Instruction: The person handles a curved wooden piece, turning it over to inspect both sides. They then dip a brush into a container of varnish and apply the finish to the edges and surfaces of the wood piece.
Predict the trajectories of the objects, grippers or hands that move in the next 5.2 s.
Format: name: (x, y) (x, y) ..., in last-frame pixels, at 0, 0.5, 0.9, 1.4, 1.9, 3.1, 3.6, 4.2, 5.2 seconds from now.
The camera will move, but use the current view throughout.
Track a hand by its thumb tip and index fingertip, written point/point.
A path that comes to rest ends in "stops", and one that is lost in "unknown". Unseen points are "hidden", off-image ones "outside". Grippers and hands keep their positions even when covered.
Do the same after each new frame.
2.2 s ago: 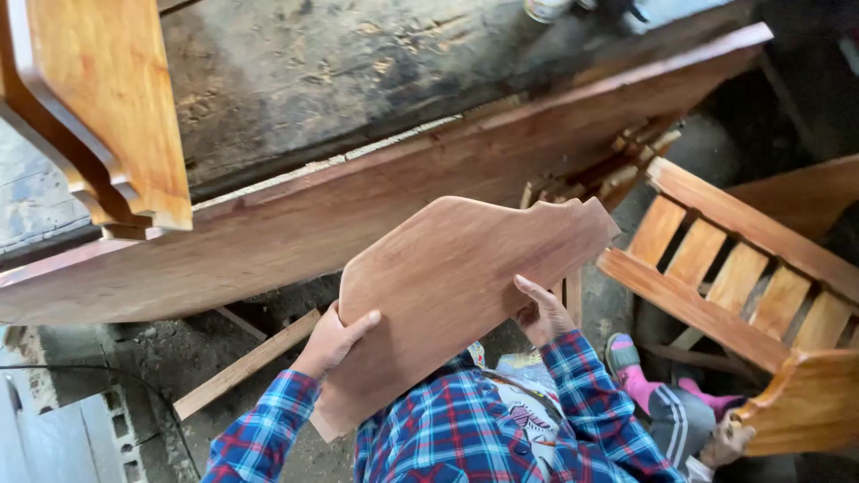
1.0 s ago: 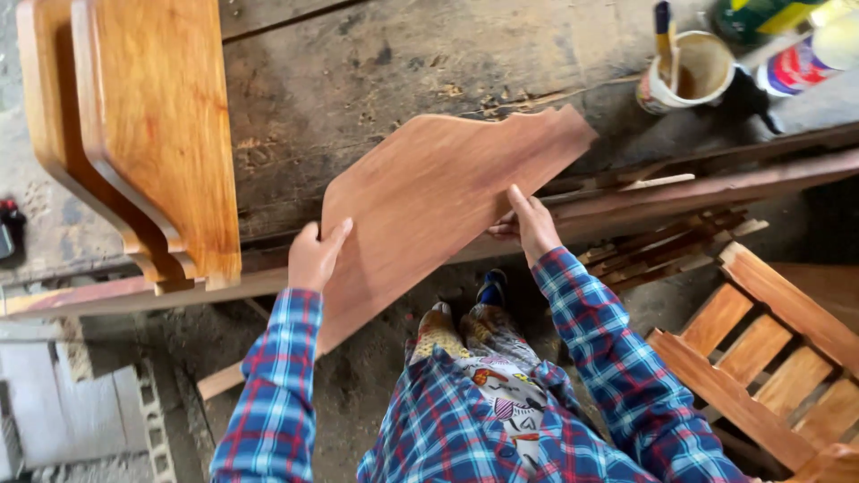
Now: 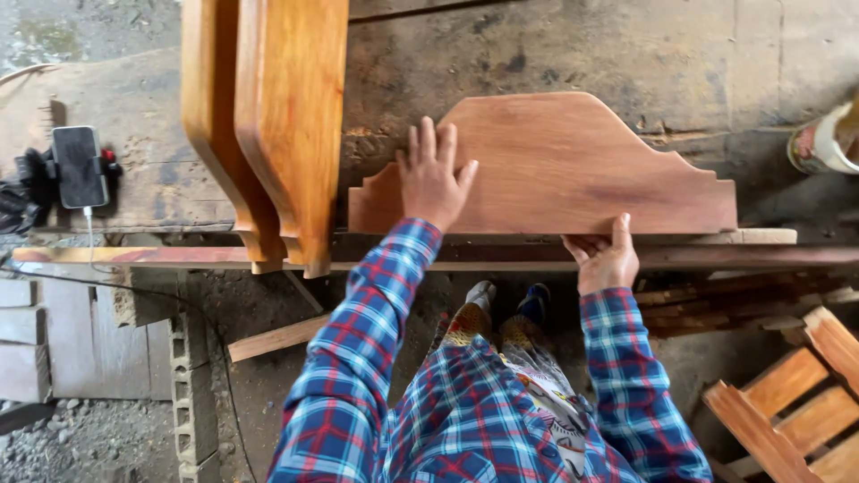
reddish curved wooden panel: (537, 172) (538, 175) (535, 177) (535, 177) (546, 174) (527, 180) (523, 180) (531, 198) (529, 216)
left hand: (473, 163)/(448, 125) (418, 210)/(382, 174) (616, 214)/(588, 158) (579, 151)/(569, 103) (463, 186)/(437, 156) (490, 210)/(452, 181) (549, 281)/(565, 239) (495, 252)/(487, 211) (495, 139)/(459, 141)
right hand: (627, 212)/(609, 220) (629, 219)/(595, 238) (674, 271)/(638, 283) (670, 325)/(655, 333) (702, 202)/(728, 178) (691, 182)/(693, 162) (682, 199)/(686, 186) (692, 220)/(711, 227) (702, 253)/(697, 264)

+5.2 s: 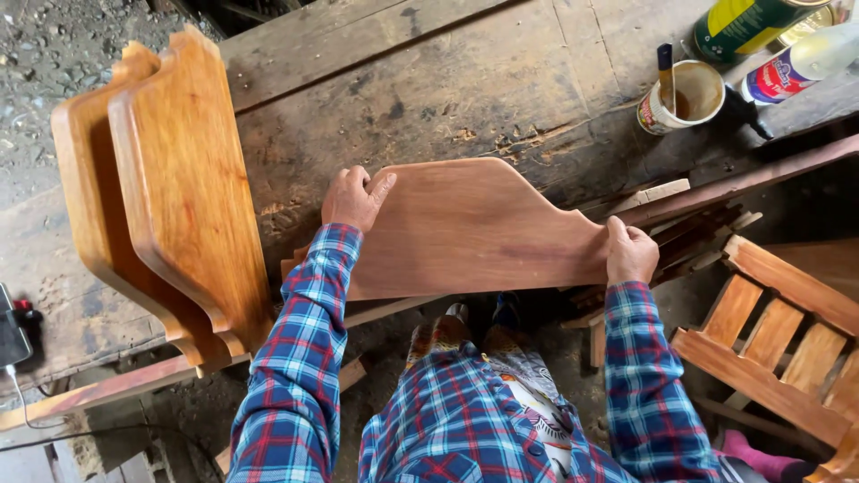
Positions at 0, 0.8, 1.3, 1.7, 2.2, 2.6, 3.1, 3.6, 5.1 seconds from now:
reddish curved wooden panel: (456, 235) (504, 221) (490, 230) (480, 223) (483, 239) (479, 212) (465, 242) (465, 242) (466, 209)
left hand: (395, 180)/(367, 189) (482, 179)/(437, 171) (472, 211)/(434, 194) (432, 213)/(406, 201) (426, 228)/(413, 227) (375, 186)/(399, 197) (371, 248)/(371, 249) (356, 277)/(397, 279) (397, 275)/(426, 280)
right hand: (611, 222)/(612, 232) (709, 232)/(666, 238) (659, 234)/(642, 247) (578, 205)/(574, 180) (602, 260)/(612, 227) (622, 227)/(611, 208) (585, 265)/(579, 247) (404, 311)/(387, 262) (570, 217)/(589, 206)

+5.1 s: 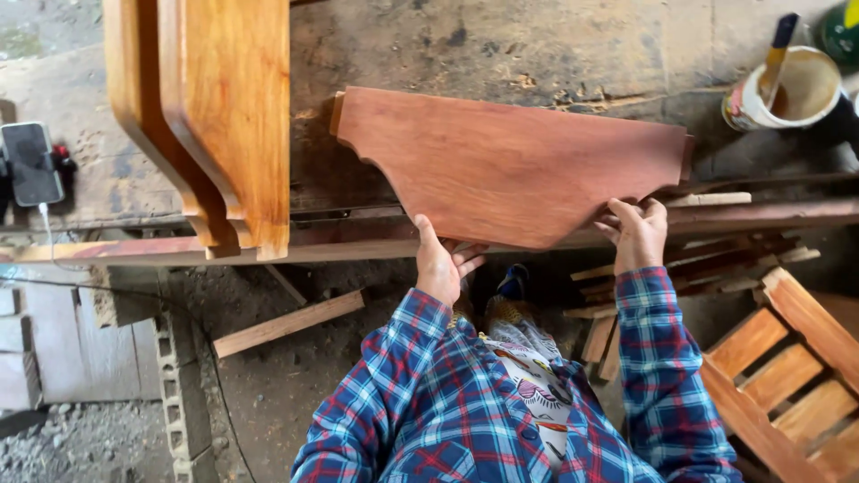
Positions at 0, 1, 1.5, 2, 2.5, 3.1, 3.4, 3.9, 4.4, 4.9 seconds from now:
reddish curved wooden panel: (503, 164) (505, 159) (501, 141) (494, 138) stops
white plastic varnish cup: (785, 90) (785, 90) (785, 90) (785, 90) (785, 90) (785, 90) (790, 89) (775, 121) (561, 232) (454, 252)
paintbrush with yellow and blue handle: (774, 62) (774, 62) (774, 62) (774, 62) (774, 62) (774, 62) (774, 62) (753, 97) (505, 247) (369, 289)
left hand: (415, 210)/(443, 225) (483, 236)/(489, 244) (499, 217)/(504, 224) (345, 208)/(469, 172) (504, 241)/(494, 184) (461, 246)/(464, 229) (456, 282)/(462, 271) (491, 263)/(493, 251) (534, 276)/(499, 195) (397, 288)/(404, 280)
right hand: (611, 199)/(635, 193) (569, 228)/(575, 219) (578, 199)/(593, 186) (487, 242)/(522, 190) (573, 220)/(517, 178) (739, 161)/(816, 153) (737, 92)/(858, 84) (722, 119)/(819, 112) (517, 261)/(583, 207) (438, 277)/(478, 225)

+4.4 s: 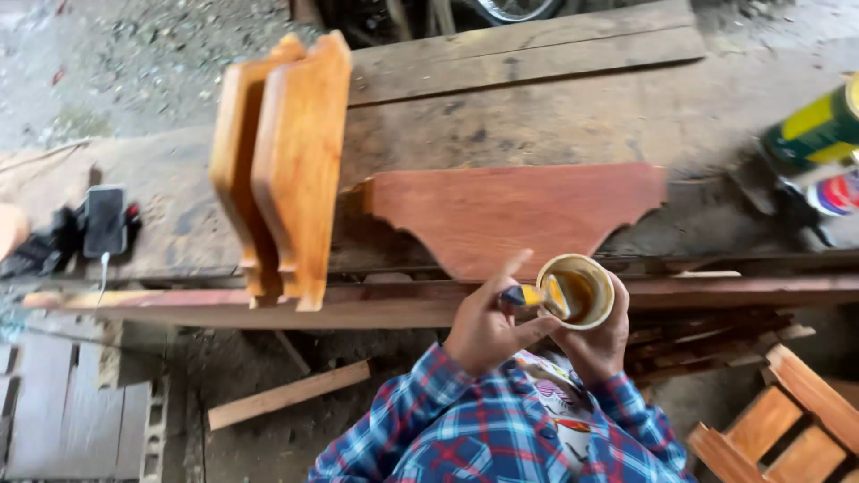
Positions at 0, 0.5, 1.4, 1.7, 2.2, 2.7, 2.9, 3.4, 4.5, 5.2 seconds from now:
white plastic varnish cup: (576, 293) (478, 309) (461, 348) (477, 366) (493, 394) (505, 372) (503, 368) (515, 364) stops
paintbrush with yellow and blue handle: (534, 295) (420, 325) (397, 352) (442, 374) (502, 400) (459, 385) (461, 376) (470, 363) (491, 400) (495, 387)
left hand: (558, 323)/(526, 255) (443, 328)/(447, 322) (425, 349)/(415, 347) (462, 370)/(455, 352) (495, 393)/(501, 370) (469, 372)/(474, 360) (444, 343)/(454, 348) (439, 329)/(453, 338) (486, 410)/(498, 400) (485, 397)/(499, 399)
right hand: (538, 317)/(594, 271) (465, 332)/(503, 284) (448, 359)/(479, 326) (454, 383)/(489, 341) (448, 388)/(508, 354) (463, 377)/(524, 351) (465, 370)/(526, 354) (472, 362)/(538, 347) (480, 379)/(544, 343) (484, 376)/(546, 343)

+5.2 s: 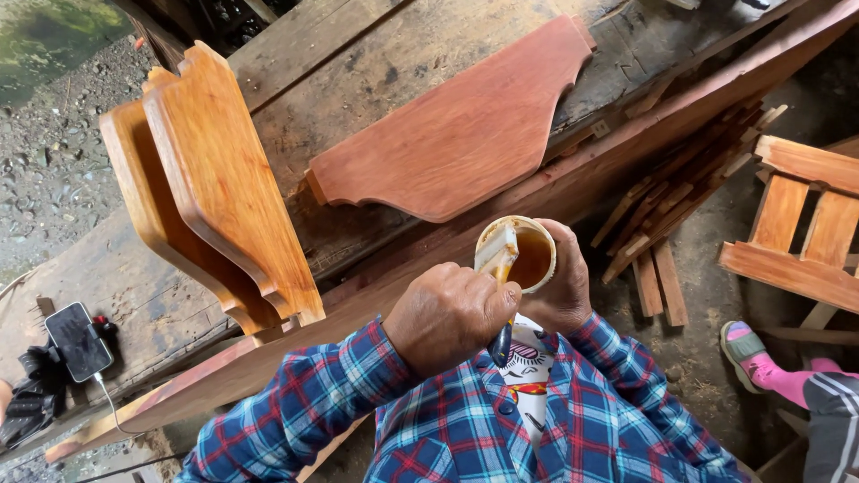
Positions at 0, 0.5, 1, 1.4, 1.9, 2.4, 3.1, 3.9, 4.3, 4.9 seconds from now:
white plastic varnish cup: (517, 255) (513, 252) (520, 255) (519, 262) (513, 257) (518, 253) (554, 198) (602, 148) (607, 130) (623, 45)
paintbrush with yellow and blue handle: (501, 279) (502, 277) (491, 277) (470, 277) (468, 275) (434, 265) (516, 253) (564, 184) (593, 163) (519, 151)
left hand: (499, 298)/(514, 292) (503, 300)/(513, 294) (510, 299)/(509, 279) (456, 281)/(465, 277) (441, 270)/(454, 273) (399, 262)/(413, 267) (516, 296)/(518, 275) (557, 212)/(554, 200) (601, 194)/(591, 186) (472, 175)/(499, 163)
right hand: (497, 289)/(537, 226) (490, 283)/(528, 226) (502, 281)/(536, 227) (499, 291)/(534, 232) (481, 286)/(528, 229) (491, 281)/(533, 227) (514, 233)/(561, 171) (570, 195)/(613, 126) (573, 180)/(618, 109) (588, 99)/(641, 23)

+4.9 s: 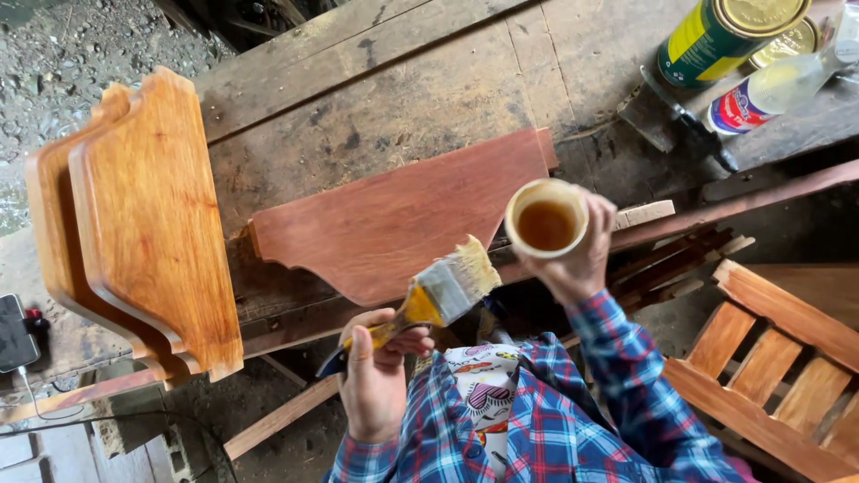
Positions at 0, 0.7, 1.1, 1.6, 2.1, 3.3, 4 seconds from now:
reddish curved wooden panel: (403, 217) (403, 217) (403, 217) (403, 217) (417, 210) (395, 212) (391, 202)
white plastic varnish cup: (546, 220) (605, 73) (592, 85) stops
paintbrush with yellow and blue handle: (413, 310) (377, 322) (369, 322) (366, 332) (356, 369) (319, 348) (281, 356)
left hand: (355, 333)/(393, 316) (320, 340)/(354, 339) (321, 340)/(349, 336) (320, 349)/(343, 346) (318, 384)/(341, 381) (283, 364)/(299, 358) (246, 365)/(262, 362)
right hand: (518, 243)/(579, 191) (567, 90)/(645, 58) (576, 114)/(666, 76) (554, 195)/(555, 139) (539, 204)/(518, 131) (513, 287)/(508, 244) (503, 305)/(494, 252)

